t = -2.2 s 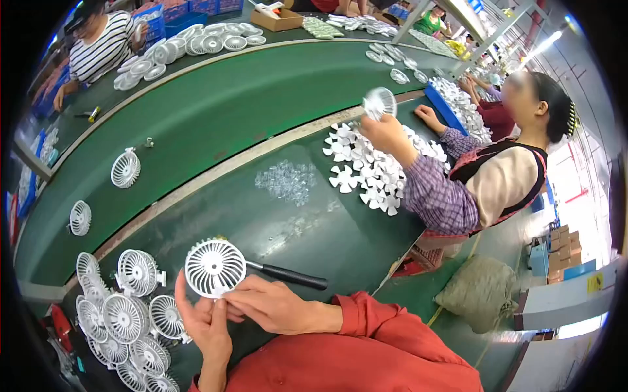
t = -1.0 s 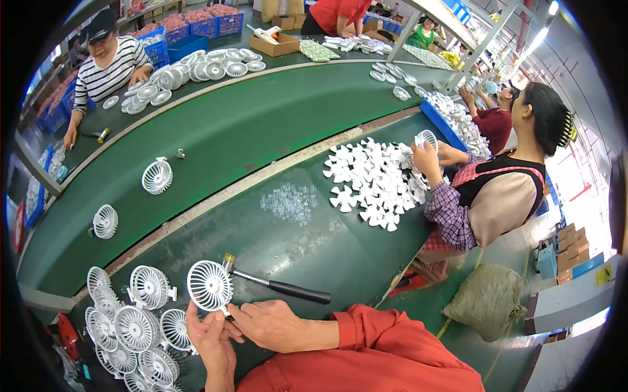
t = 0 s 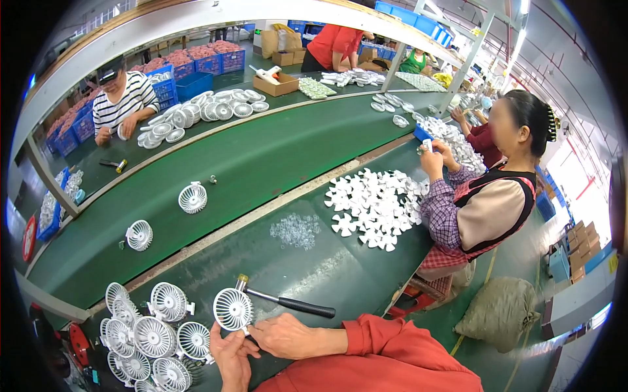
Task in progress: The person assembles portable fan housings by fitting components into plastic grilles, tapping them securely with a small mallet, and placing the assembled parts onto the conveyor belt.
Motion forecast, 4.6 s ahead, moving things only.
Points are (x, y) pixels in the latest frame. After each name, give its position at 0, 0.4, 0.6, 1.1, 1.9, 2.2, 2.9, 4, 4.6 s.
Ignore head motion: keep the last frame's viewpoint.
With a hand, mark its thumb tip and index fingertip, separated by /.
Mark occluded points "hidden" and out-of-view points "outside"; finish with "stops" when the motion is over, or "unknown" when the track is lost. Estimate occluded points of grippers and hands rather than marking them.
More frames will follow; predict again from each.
small mallet with yellow tip and black handle: (281, 301) (281, 301) (281, 301) (281, 301) (281, 301) (270, 296) (289, 286) (349, 271) (352, 276)
white fan grille housing with circuit board: (233, 309) (231, 304) (229, 304) (235, 308) (249, 331) stops
white fan grille housing with circuit board: (192, 198) (192, 198) (192, 198) (192, 198) (192, 198) (192, 198) (192, 198) (192, 198) (281, 153)
right hand: (262, 341)/(259, 333) (262, 338)/(253, 327) (261, 336)/(247, 322) (252, 338)/(240, 330) (258, 313)/(265, 312) (268, 298)/(266, 288) (288, 288)/(288, 288) (328, 271)/(327, 282) (324, 274)/(321, 281)

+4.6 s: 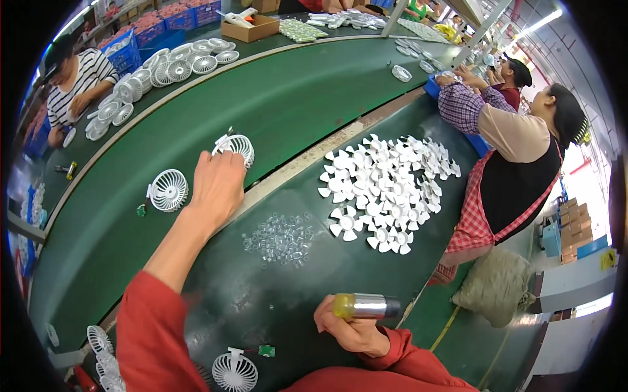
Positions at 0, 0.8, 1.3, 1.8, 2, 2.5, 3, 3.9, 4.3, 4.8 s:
small mallet with yellow tip and black handle: (361, 314) (313, 280) (274, 291) (293, 274) (305, 283) (295, 304) (273, 325) (274, 323) (272, 324) (271, 348)
white fan grille housing with circuit board: (234, 372) (234, 372) (234, 372) (234, 372) (234, 372) (238, 365) (244, 380) (232, 388) (226, 382) outside
white fan grille housing with circuit board: (235, 151) (114, 386) (129, 373) (134, 350) (132, 358) stops
left hand: (232, 177)/(234, 170) (139, 387)/(131, 388) (138, 376)/(128, 377) (166, 364)/(149, 357) (169, 369)/(152, 359) (259, 369)/(220, 350) (267, 382)/(234, 361) (261, 382)/(225, 354) (263, 373)/(216, 357) (257, 379)/(246, 375)
right hand: (324, 314)/(320, 321) (294, 302)/(294, 302) (273, 304)/(277, 297) (286, 301)/(290, 291) (282, 305)/(282, 299) (271, 322)/(269, 325) (255, 340)/(253, 349) (253, 359)/(247, 351) (260, 357)/(258, 348) (263, 373)/(263, 366)

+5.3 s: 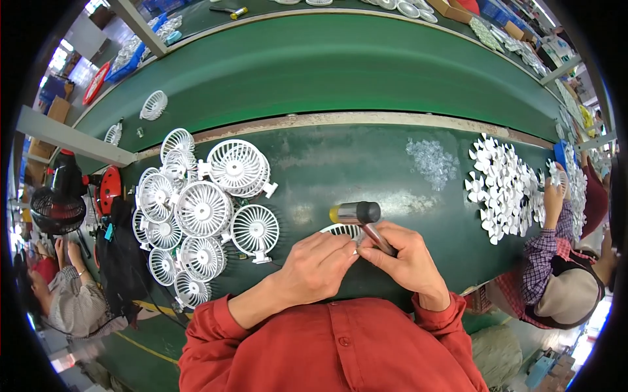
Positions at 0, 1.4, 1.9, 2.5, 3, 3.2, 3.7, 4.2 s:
small mallet with yellow tip and black handle: (371, 233) (443, 225) (404, 215) (400, 188) (399, 186) (395, 185) (375, 224) (372, 227)
white fan grille housing with circuit board: (341, 236) (445, 83) stops
white fan grille housing with circuit board: (235, 164) (240, 167) (354, 219) (364, 219) (355, 209) (353, 205) (335, 194) (332, 197)
left hand: (353, 255)/(355, 247) (254, 208)/(249, 200) (370, 261)/(362, 251) (345, 235)/(345, 226) (347, 223)/(369, 229) (353, 224)/(368, 225) (337, 217)/(342, 208) (335, 219)/(325, 207)
right hand: (366, 254)/(368, 248) (418, 214)/(405, 218) (385, 231)/(377, 213) (390, 201)/(374, 196) (384, 196)/(372, 182) (379, 197)/(373, 178) (356, 242)/(356, 227) (364, 245)/(363, 230)

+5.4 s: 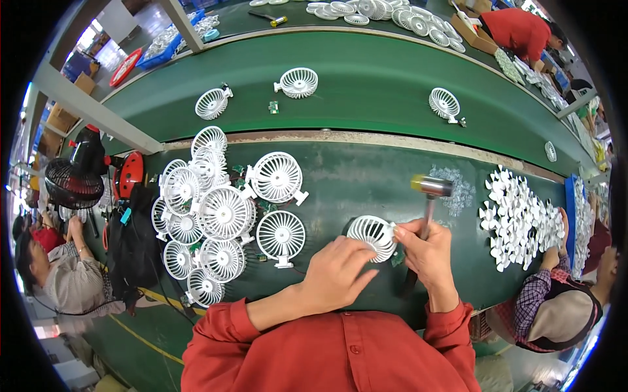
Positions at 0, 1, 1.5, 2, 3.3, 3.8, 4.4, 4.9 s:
small mallet with yellow tip and black handle: (427, 216) (440, 219) (438, 183) (430, 191) (416, 238) (419, 232) (473, 265) (421, 240)
white fan grille housing with circuit board: (371, 238) (370, 243) (377, 245) (374, 251) (392, 257) (383, 253) (297, 78) (297, 78)
white fan grille housing with circuit board: (212, 103) (212, 103) (212, 103) (212, 103) (212, 103) (212, 103) (212, 103) (366, 124)
left hand: (372, 271)/(371, 254) (361, 270)/(371, 256) (355, 262)/(362, 250) (360, 266)/(359, 234) (378, 275)/(380, 231) (373, 260)/(359, 219) (301, 112)/(302, 93) (332, 115)/(324, 124)
right hand: (399, 230)/(398, 232) (434, 224)/(434, 228) (433, 189)/(437, 185) (432, 195)/(436, 194) (404, 237)/(392, 243) (399, 236)/(394, 231) (445, 247)/(441, 236) (406, 243)/(404, 234)

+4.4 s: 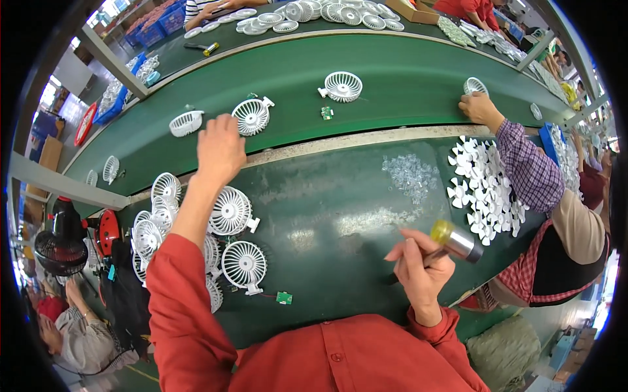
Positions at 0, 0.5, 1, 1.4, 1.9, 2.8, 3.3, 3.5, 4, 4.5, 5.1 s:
small mallet with yellow tip and black handle: (439, 253) (377, 239) (364, 226) (374, 201) (361, 193) (354, 242) (348, 251) (346, 253) (343, 274) (362, 224) (385, 227)
white fan grille housing with circuit board: (251, 117) (265, 146) (343, 237) (350, 238) (344, 233) (310, 216) (319, 221) (319, 220) (328, 229) (332, 253) (329, 245)
left hand: (236, 142)/(231, 123) (259, 140)/(254, 151) (308, 240)/(313, 232) (317, 250)/(327, 245) (340, 254)/(352, 248) (318, 235)/(329, 232) (325, 245)/(320, 230) (324, 247)/(317, 230) (324, 250)/(328, 255) (319, 270)/(318, 265) (337, 267)/(337, 251)
right hand: (403, 242)/(396, 232) (360, 247)/(358, 238) (350, 247)/(354, 224) (369, 211)/(361, 228) (352, 199)/(352, 219) (349, 260)/(352, 259) (359, 264)/(361, 259) (358, 262)/(359, 256) (344, 276)/(338, 260) (343, 245)/(344, 244) (384, 236)/(383, 220)

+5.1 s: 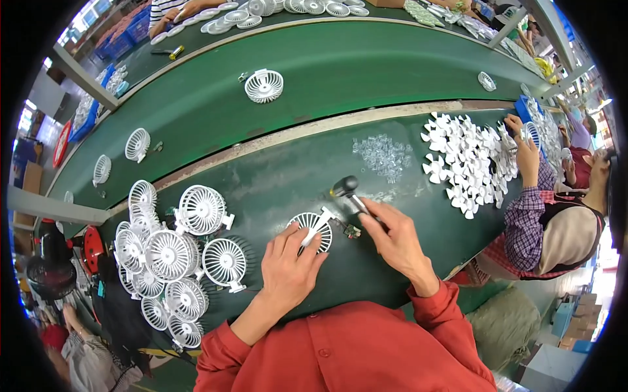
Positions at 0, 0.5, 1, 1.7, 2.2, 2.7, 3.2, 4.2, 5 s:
small mallet with yellow tip and black handle: (365, 211) (376, 194) (360, 163) (370, 187) (351, 226) (354, 223) (363, 213) (377, 203) (402, 206)
white fan grille housing with circuit board: (309, 233) (301, 245) (288, 251) (289, 251) (313, 258) (314, 256) (320, 250) (301, 94) (301, 94)
left hand: (320, 256)/(319, 239) (310, 269)/(309, 252) (291, 264)/(289, 249) (307, 266)/(293, 227) (325, 275)/(313, 232) (323, 275)/(312, 228) (324, 263)/(305, 219) (280, 147)/(281, 136) (339, 180)/(356, 170)
right hand: (365, 221)/(363, 203) (370, 200)/(376, 203) (364, 172)/(368, 169) (358, 202)/(355, 203) (338, 224)/(329, 236) (340, 226)/(327, 234) (339, 226)/(336, 222) (359, 205)/(350, 210) (389, 204)/(378, 209)

